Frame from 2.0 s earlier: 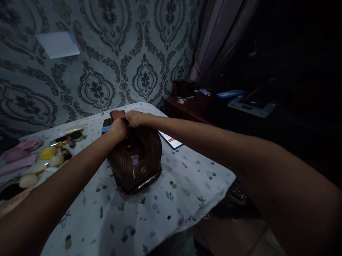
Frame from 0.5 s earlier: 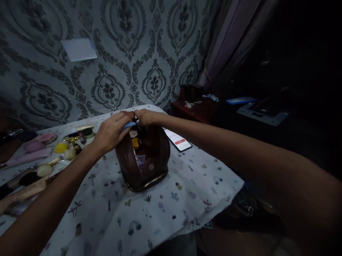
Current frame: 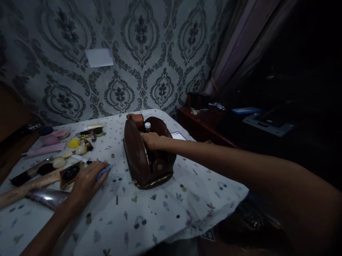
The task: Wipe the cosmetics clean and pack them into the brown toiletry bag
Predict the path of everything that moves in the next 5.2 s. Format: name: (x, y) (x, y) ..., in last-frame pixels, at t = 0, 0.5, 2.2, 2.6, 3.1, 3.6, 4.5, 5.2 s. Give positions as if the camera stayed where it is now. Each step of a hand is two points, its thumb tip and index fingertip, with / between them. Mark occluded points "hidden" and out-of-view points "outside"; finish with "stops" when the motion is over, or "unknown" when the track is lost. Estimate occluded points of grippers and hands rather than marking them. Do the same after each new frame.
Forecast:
blue cleaning cloth: (105, 171) (102, 181) (102, 183) (99, 179) (32, 177) (68, 173) hidden (80, 169)
square gold and black compact: (71, 174) (71, 174) (71, 174) (71, 174) (71, 174) (73, 176) (88, 176) (88, 176)
left hand: (109, 170)/(110, 168) (107, 181)/(108, 178) (108, 183)/(107, 180) (104, 178)/(105, 176) (22, 168)/(28, 167) (74, 171)/(70, 168) (84, 166)/(80, 171) (82, 168)/(87, 163)
right hand: (146, 148)/(140, 144) (143, 144)/(141, 144) (144, 146)/(138, 142) (121, 135)/(124, 139) (93, 176)/(94, 175) (89, 178)/(89, 174) (86, 186)/(90, 169) (87, 191)/(88, 164)

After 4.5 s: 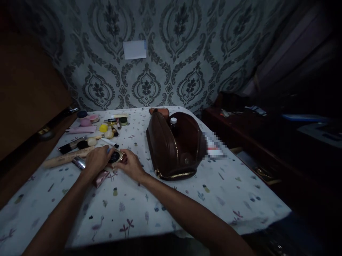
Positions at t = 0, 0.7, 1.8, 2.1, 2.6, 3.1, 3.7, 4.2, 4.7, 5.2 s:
blue cleaning cloth: hidden (109, 150) (101, 148) (105, 150) (105, 150) (105, 151) (105, 142) hidden hidden hidden
left hand: (113, 148)/(108, 152) (112, 149)/(114, 147) (111, 145)/(110, 149) (111, 147)/(112, 149) (110, 147)/(110, 151) (110, 148)/(110, 152) (109, 140)/(110, 140) (114, 115)/(114, 117) (119, 117)/(116, 116) (117, 117)/(120, 112)
right hand: (114, 165)/(118, 152) (115, 170)/(117, 147) (112, 167)/(118, 147) (117, 167)/(117, 148) (119, 166)/(119, 148) (121, 161)/(118, 150) (117, 168)/(116, 151) (114, 169)/(117, 153) (116, 163)/(119, 152) (117, 160)/(118, 153)

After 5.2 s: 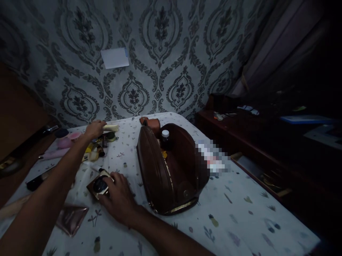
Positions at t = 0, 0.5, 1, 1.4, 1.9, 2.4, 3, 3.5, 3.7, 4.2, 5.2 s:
blue cleaning cloth: hidden (91, 147) (104, 134) (99, 151) hidden hidden (115, 173) (113, 183) (111, 184) (103, 186) (111, 175)
cream tube with white cap: (110, 127) (110, 133) (114, 135) (118, 138) (116, 138) (119, 146) (118, 161) (112, 167) (107, 170) (106, 180) (113, 183)
square gold and black compact: (100, 185) (100, 186) (98, 186) (99, 187) (97, 187) (88, 199) (74, 201) stops
left hand: (102, 132)/(106, 126) (104, 135)/(105, 131) (120, 130)/(117, 125) (119, 145)/(122, 140) (113, 139)/(112, 138) (119, 149)/(115, 147) (117, 169)/(116, 167) (117, 175)/(111, 166) (114, 174)/(105, 160) (105, 169)/(100, 161) (120, 181)/(102, 154)
right hand: (98, 196)/(100, 184) (97, 196)/(99, 184) (99, 194)/(99, 183) (100, 196)/(98, 184) (100, 195)/(98, 183) (96, 207)/(88, 192) (121, 167)/(117, 165) (116, 175)/(115, 173) (115, 177)/(112, 174) (100, 192)/(102, 182) (114, 178)/(116, 173)

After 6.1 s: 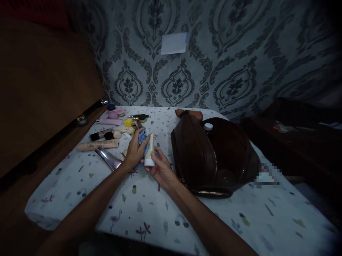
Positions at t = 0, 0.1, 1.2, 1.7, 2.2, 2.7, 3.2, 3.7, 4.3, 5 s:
blue cleaning cloth: (143, 139) (145, 143) (144, 156) (139, 149) (135, 144) (139, 146) (137, 144) (139, 144) (142, 144) (151, 152)
cream tube with white cap: (150, 150) (152, 150) (166, 145) (159, 145) (154, 144) (156, 145) (147, 147) (156, 144) (151, 151) (160, 149)
left hand: (148, 137)/(146, 130) (152, 141)/(148, 130) (152, 155)/(155, 148) (146, 138)/(144, 144) (141, 133)/(143, 132) (146, 141)/(146, 132) (140, 130)/(144, 137) unknown
right hand: (151, 152)/(150, 147) (153, 150)/(152, 148) (157, 149)/(160, 143) (162, 144)/(161, 147) (156, 147)/(160, 147) (156, 147)/(159, 149) (146, 155)/(148, 146) (157, 149)/(155, 143) (157, 148)/(152, 144) (165, 145)/(161, 143)

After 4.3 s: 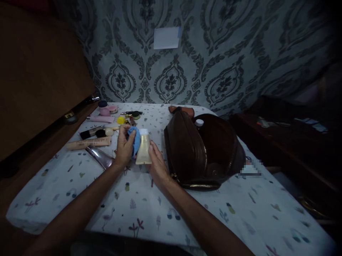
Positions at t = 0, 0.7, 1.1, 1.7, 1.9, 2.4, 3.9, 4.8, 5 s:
blue cleaning cloth: (135, 141) (144, 148) (144, 150) (139, 149) (137, 148) (140, 151) (139, 150) (137, 145) (137, 146)
cream tube with white cap: (144, 147) (153, 145) (151, 145) (149, 146) (148, 146) (149, 146) (149, 142) (148, 137) (146, 138)
left hand: (135, 130)/(133, 128) (149, 141)/(147, 144) (149, 138)/(147, 144) (147, 137)/(143, 141) (146, 135)/(143, 139) (148, 141)/(145, 141) (151, 146)/(151, 146) (147, 141)/(146, 140) (146, 143)/(151, 143)
right hand: (149, 144)/(144, 141) (158, 141)/(154, 139) unknown

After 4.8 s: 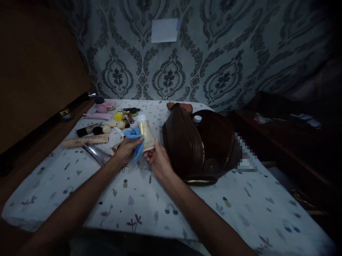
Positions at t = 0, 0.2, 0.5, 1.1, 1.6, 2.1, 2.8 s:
blue cleaning cloth: (135, 142) (135, 143) (136, 141) (131, 138) (129, 140) (126, 145) (128, 144)
cream tube with white cap: (146, 134) (144, 134) (141, 131) (145, 135) (139, 135) (138, 139) (142, 140)
left hand: (145, 138)/(144, 136) (144, 140)/(149, 139) (145, 138)/(142, 139) (137, 135)/(137, 123) (135, 136)/(138, 124) (131, 125)/(134, 125) (133, 127)/(134, 127)
right hand: (154, 134)/(148, 144) (150, 135)/(146, 143) (148, 139)/(142, 145) (145, 141)/(143, 143) (140, 145)/(143, 141) (138, 148)/(142, 141) (155, 132)/(146, 139)

